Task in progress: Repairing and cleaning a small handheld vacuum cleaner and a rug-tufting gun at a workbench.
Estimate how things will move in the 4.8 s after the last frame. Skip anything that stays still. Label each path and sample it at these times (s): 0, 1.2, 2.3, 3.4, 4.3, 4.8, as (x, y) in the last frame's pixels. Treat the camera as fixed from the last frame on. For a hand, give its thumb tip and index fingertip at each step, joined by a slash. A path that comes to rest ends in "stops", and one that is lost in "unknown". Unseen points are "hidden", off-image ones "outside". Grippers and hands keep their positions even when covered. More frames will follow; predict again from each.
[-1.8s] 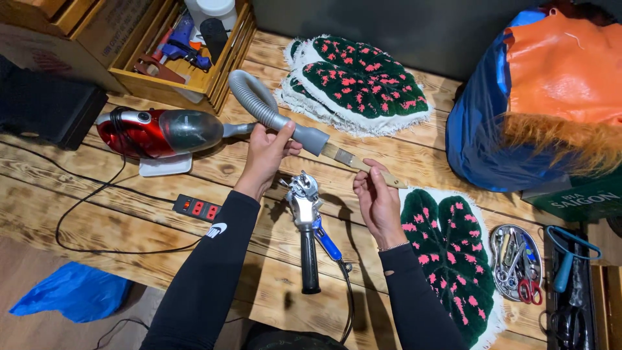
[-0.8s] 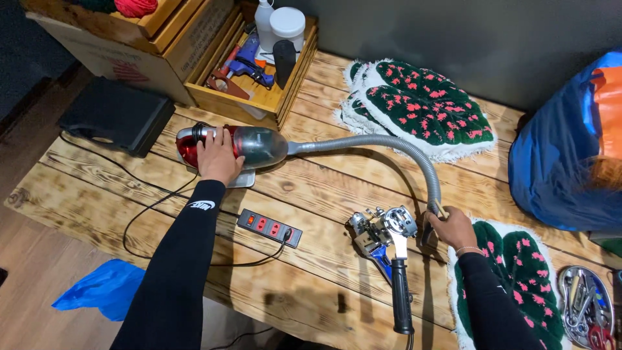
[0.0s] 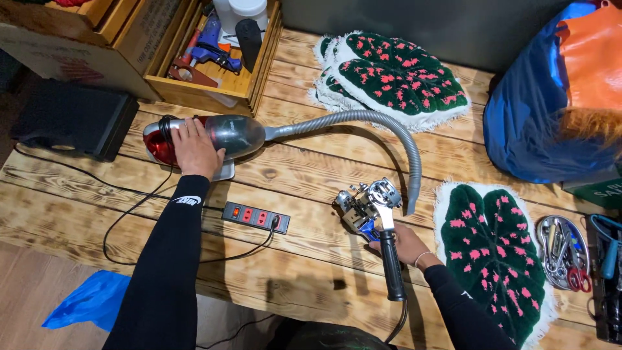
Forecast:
metal tufting gun with blue grip: (367, 211) (373, 209) (441, 241) (446, 266) (482, 282) (508, 291)
left hand: (222, 150)/(194, 116) (311, 210)/(291, 189) (365, 269)/(368, 247) (317, 267)/(321, 251) (341, 259)/(341, 244) (351, 265)/(354, 251)
right hand: (371, 245)/(377, 233) (347, 250)/(358, 251) (367, 273)/(367, 239) (464, 203)/(477, 192) (471, 204)/(488, 194) (483, 202)/(498, 190)

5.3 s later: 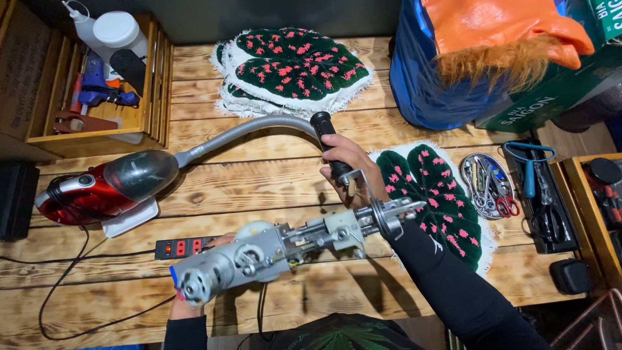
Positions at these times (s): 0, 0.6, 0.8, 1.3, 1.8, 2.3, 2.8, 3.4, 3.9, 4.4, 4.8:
metal tufting gun with blue grip: (277, 250) (245, 188) (244, 188) (244, 189) (242, 191) (241, 196) (244, 204) (201, 225) (176, 254) (179, 253) (245, 220)
small wooden-handled brush: hidden hidden hidden (341, 185) (348, 190) (336, 196) (329, 199) (329, 211) (301, 189) (299, 192) (416, 178)
left hand: (239, 270)/(239, 250) (223, 241)/(227, 241) (225, 242)/(229, 238) (233, 241)/(232, 239) (228, 245)/(229, 247) (225, 249)/(228, 253) (230, 264)/(238, 244) (206, 287)/(209, 264) (193, 320)/(190, 294) (191, 320)/(191, 295) (244, 284)/(246, 262)
right hand: (323, 169)/(328, 153) (318, 195)/(330, 186) (318, 196)/(326, 187) (320, 192)/(330, 199) (325, 190)/(335, 202) (316, 205)/(328, 201) (312, 207)/(322, 202) (328, 168)/(322, 175) (322, 174)/(310, 182) (322, 175)/(310, 183) (441, 189)/(429, 185)

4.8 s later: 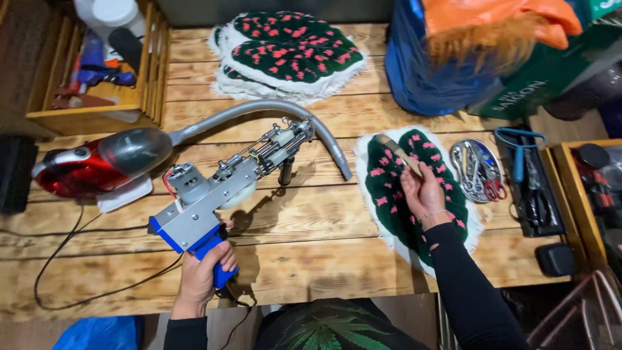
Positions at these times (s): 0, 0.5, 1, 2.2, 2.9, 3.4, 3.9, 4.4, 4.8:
metal tufting gun with blue grip: (229, 184) (242, 188) (202, 209) (25, 296) (266, 194) (314, 157) (304, 149) (297, 146) (272, 146)
small wooden-handled brush: (399, 154) (479, 166) (476, 174) stops
left hand: (227, 244)/(230, 225) (253, 241)/(253, 222) (182, 289)/(188, 264) outside (177, 255)/(178, 254) (268, 209)/(263, 200) (282, 192)/(279, 189) (273, 187)/(267, 184) (151, 128)/(150, 128)
right hand: (423, 163)/(413, 160) (481, 169)/(489, 164) (269, 188)/(267, 168) (9, 322)/(24, 322) (281, 233)/(284, 246) (299, 189)/(310, 199) (271, 171)/(286, 175) (251, 162)/(266, 165) (238, 158)/(255, 158)

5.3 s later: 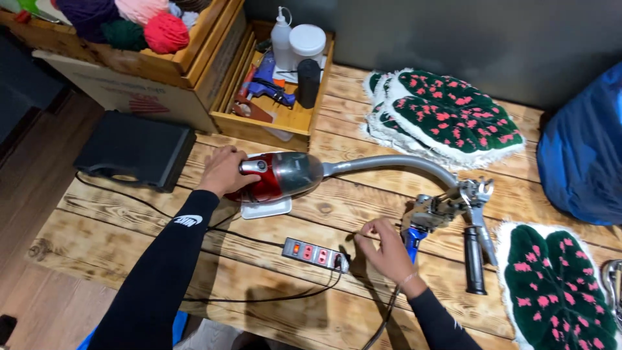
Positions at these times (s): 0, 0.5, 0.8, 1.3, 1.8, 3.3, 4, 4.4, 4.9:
red handheld vacuum cleaner with grey hose: (269, 176) (256, 179) (211, 174) (118, 146) (107, 131) (130, 134) (112, 133) (118, 128) (118, 128)
left hand: (257, 181)/(246, 161) (230, 189)/(224, 169) (154, 182)/(154, 161) (79, 144)/(85, 126) (99, 131)/(106, 115) (137, 185)/(139, 185) (109, 158)/(107, 160) (245, 265)/(247, 259) (318, 274)/(325, 253)
right hand: (360, 236)/(368, 232) (384, 143)/(380, 167) (400, 100)/(398, 104) (383, 96)/(376, 106) (248, 142)/(232, 116) (170, 218)/(176, 206) (262, 224)/(260, 216) (308, 219)/(317, 204) (346, 274)/(346, 261)

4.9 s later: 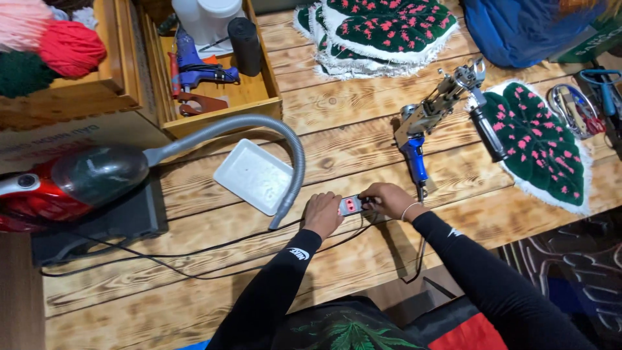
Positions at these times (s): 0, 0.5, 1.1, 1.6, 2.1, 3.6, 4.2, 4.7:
red handheld vacuum cleaner with grey hose: (60, 188) (60, 188) (60, 188) (60, 188) (55, 180) (122, 238) (111, 215) (132, 208)
left hand: (343, 220)/(340, 199) (340, 218)/(338, 200) (144, 230)/(141, 232) outside (103, 208)/(113, 216) (50, 214)/(73, 217) (138, 262)/(156, 249) (118, 253)/(127, 250)
right hand: (367, 207)/(361, 197) (364, 196)/(360, 191) (249, 244)/(256, 244) (163, 231)/(167, 220) (30, 182)/(18, 157) (106, 239)/(96, 225) (77, 214)/(64, 186) (46, 231)/(15, 215)

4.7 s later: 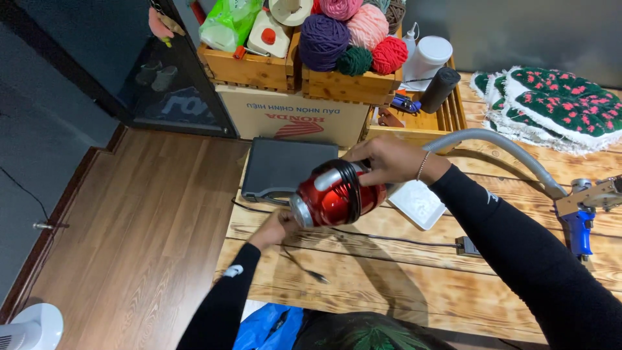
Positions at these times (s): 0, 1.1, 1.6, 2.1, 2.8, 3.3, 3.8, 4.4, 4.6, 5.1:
red handheld vacuum cleaner with grey hose: (352, 189) (336, 195) (324, 187) (316, 188) (317, 189) (319, 190) (320, 189) (318, 190) (318, 189) (322, 184)
left hand: (299, 220)/(302, 221) (318, 181)/(321, 175) (306, 189)/(301, 183) (292, 188)/(289, 181) (293, 188)/(289, 180) (290, 188)/(288, 181) (288, 188)/(288, 183) (296, 184)/(287, 186) (298, 184)/(291, 186) (303, 180)/(295, 182)
right hand: (360, 181)/(340, 163) (333, 185)/(324, 170) (322, 183)/(315, 167) (311, 184)/(306, 168) (314, 185)/(307, 167) (314, 184)/(309, 167) (317, 184)/(312, 166) (315, 184)/(311, 166) (318, 185)/(313, 167) (322, 183)/(317, 163)

